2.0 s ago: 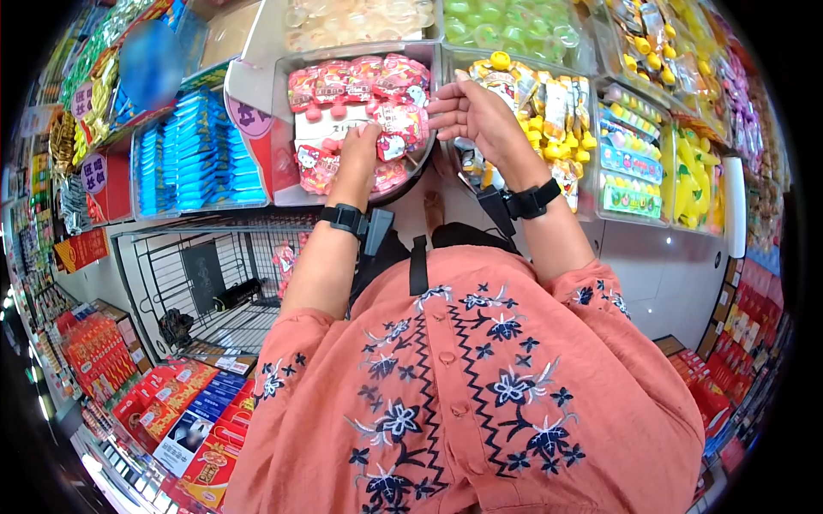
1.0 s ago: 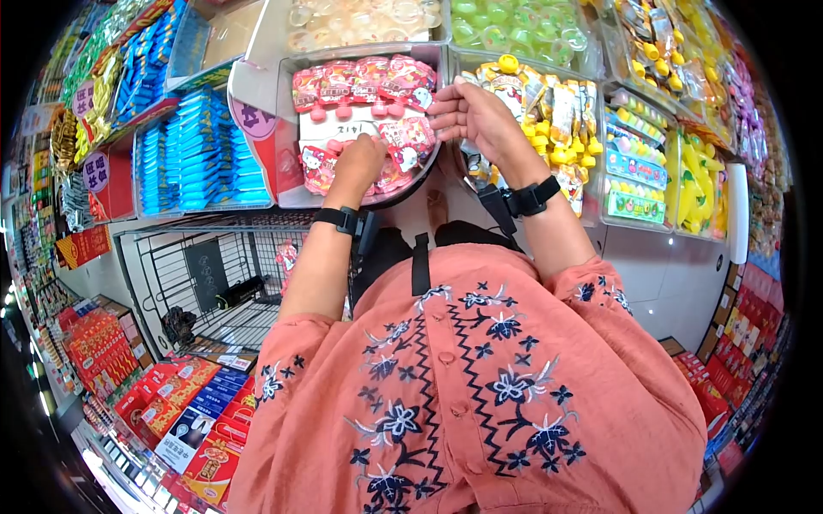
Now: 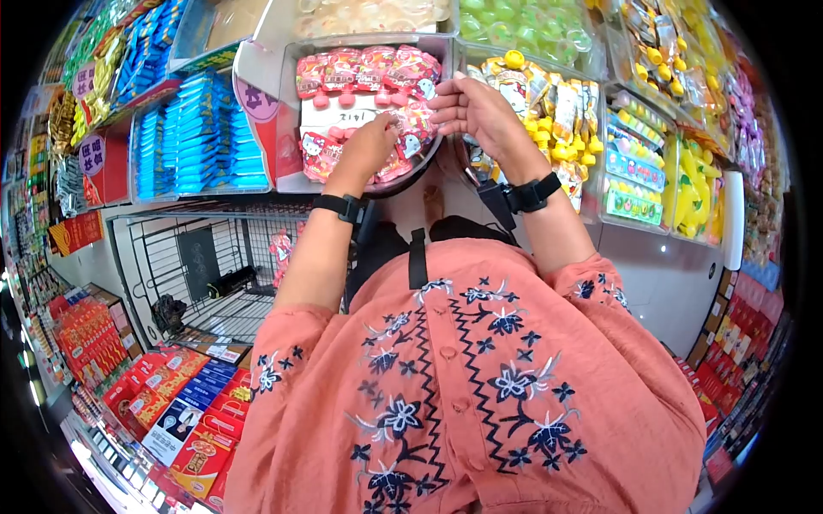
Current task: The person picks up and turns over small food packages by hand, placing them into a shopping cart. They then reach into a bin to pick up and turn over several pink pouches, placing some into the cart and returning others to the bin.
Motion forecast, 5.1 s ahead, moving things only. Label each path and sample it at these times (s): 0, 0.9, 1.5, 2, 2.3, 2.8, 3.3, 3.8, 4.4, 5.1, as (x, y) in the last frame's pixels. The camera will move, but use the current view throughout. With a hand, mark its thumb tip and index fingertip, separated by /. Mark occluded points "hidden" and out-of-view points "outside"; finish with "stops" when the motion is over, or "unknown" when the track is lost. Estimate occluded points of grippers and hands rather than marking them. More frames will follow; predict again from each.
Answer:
pink Hello Kitty spouted pouch: hidden hidden hidden (294, 290) (255, 289) (233, 233) (267, 182) (279, 164) (277, 175) (276, 172)
left hand: (395, 129)/(390, 120) (270, 280)/(274, 278) (314, 287)/(307, 291) (298, 292)/(296, 297) (249, 296)/(253, 285) (228, 251)/(229, 227) (242, 203)/(264, 182) (265, 199)/(281, 206) (251, 210)/(263, 219) (242, 189)/(265, 154)
right hand: (460, 75)/(439, 91) (274, 241)/(284, 242) (282, 246)/(293, 248) (287, 247)/(297, 250) (263, 253)/(272, 253) (255, 222)/(265, 221) (300, 166)/(305, 172) (308, 145)/(315, 150) (312, 149)/(312, 155) (309, 171)/(303, 187)

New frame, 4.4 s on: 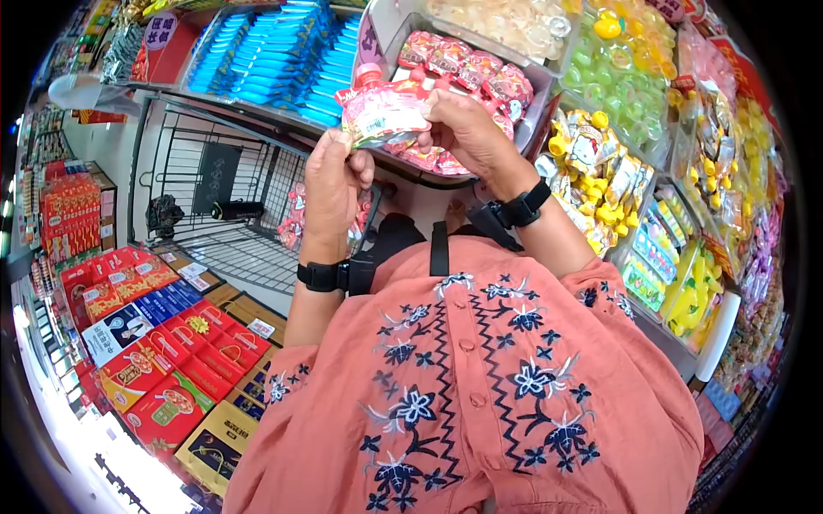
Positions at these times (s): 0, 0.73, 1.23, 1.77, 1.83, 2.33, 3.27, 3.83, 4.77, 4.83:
pink Hello Kitty spouted pouch: (385, 113) (383, 110) (425, 111) (450, 101) (448, 108) (438, 135) (427, 137) (443, 142) (402, 147) (402, 147)
left hand: (343, 132)/(350, 146) (349, 107)/(377, 90) (396, 103)/(398, 100) (432, 83)/(437, 81) (438, 94)/(442, 94) (439, 127)/(436, 122) (414, 128)/(406, 116) (444, 148)/(448, 133) (303, 234)/(307, 236) (306, 234)/(309, 237)
right hand: (426, 108)/(423, 112) (414, 125)/(397, 137) (454, 102)/(437, 107) (536, 85)/(522, 84) (529, 94)/(517, 94) (503, 121)/(502, 122) (498, 123)/(499, 125) (471, 133)/(469, 127) (341, 195)/(337, 188) (339, 199)/(338, 193)

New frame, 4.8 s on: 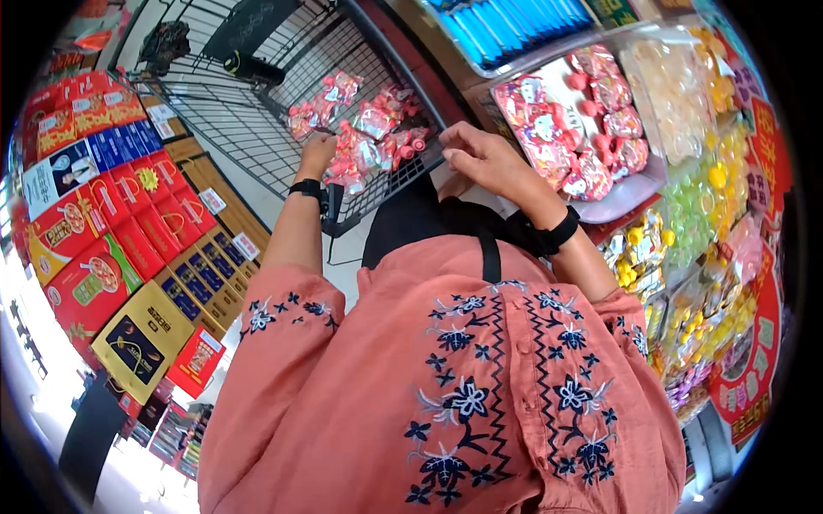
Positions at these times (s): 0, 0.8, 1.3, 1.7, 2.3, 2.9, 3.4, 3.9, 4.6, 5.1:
pink Hello Kitty spouted pouch: (302, 120) (301, 108) (301, 101) (350, 75) (618, 168) (644, 191) (645, 176) (650, 153) (625, 148) (615, 131)
left hand: (335, 138)/(333, 140) (307, 120)/(290, 121) (308, 106)/(307, 112) (380, 98)/(339, 69) (583, 131)/(566, 114) (604, 127)/(583, 136) (600, 137)/(596, 140) (614, 104)/(605, 109) (599, 96)/(591, 99) (579, 91)/(568, 91)
right hand: (450, 155)/(445, 143) (394, 137)/(392, 136) (384, 125)/(380, 125) (382, 87)/(382, 85) (617, 150)/(608, 144) (657, 177)/(653, 183) (660, 177)/(653, 181) (660, 173)/(645, 176) (644, 165)/(627, 146) (627, 145)/(615, 135)

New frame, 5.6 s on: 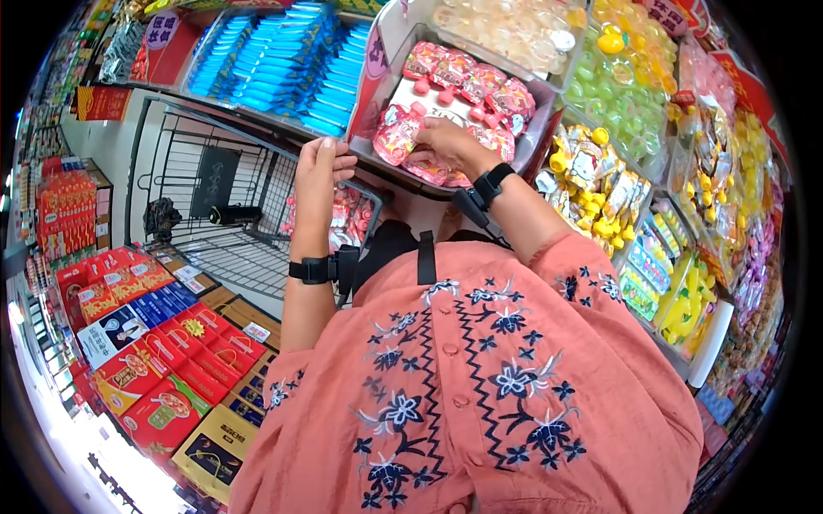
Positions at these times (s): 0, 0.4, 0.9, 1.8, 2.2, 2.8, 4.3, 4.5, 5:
pink Hello Kitty spouted pouch: hidden hidden hidden hidden (281, 223) (289, 220) (265, 201) (282, 175) (361, 136)
left hand: (329, 140)/(336, 140) (329, 150)/(335, 151) (330, 160)/(337, 161) (299, 189)/(307, 189) (280, 227)/(286, 228) (296, 227)/(290, 231) (268, 220)/(267, 220) (286, 208)/(280, 203) (315, 129)/(329, 127)
right hand: (412, 133)/(412, 131) (423, 135)/(423, 127) (418, 133)/(419, 127) (413, 98)/(406, 100) (341, 167)/(341, 172) (320, 201)/(323, 207) (299, 186)/(305, 185) (283, 159)/(289, 164) (380, 98)/(361, 107)

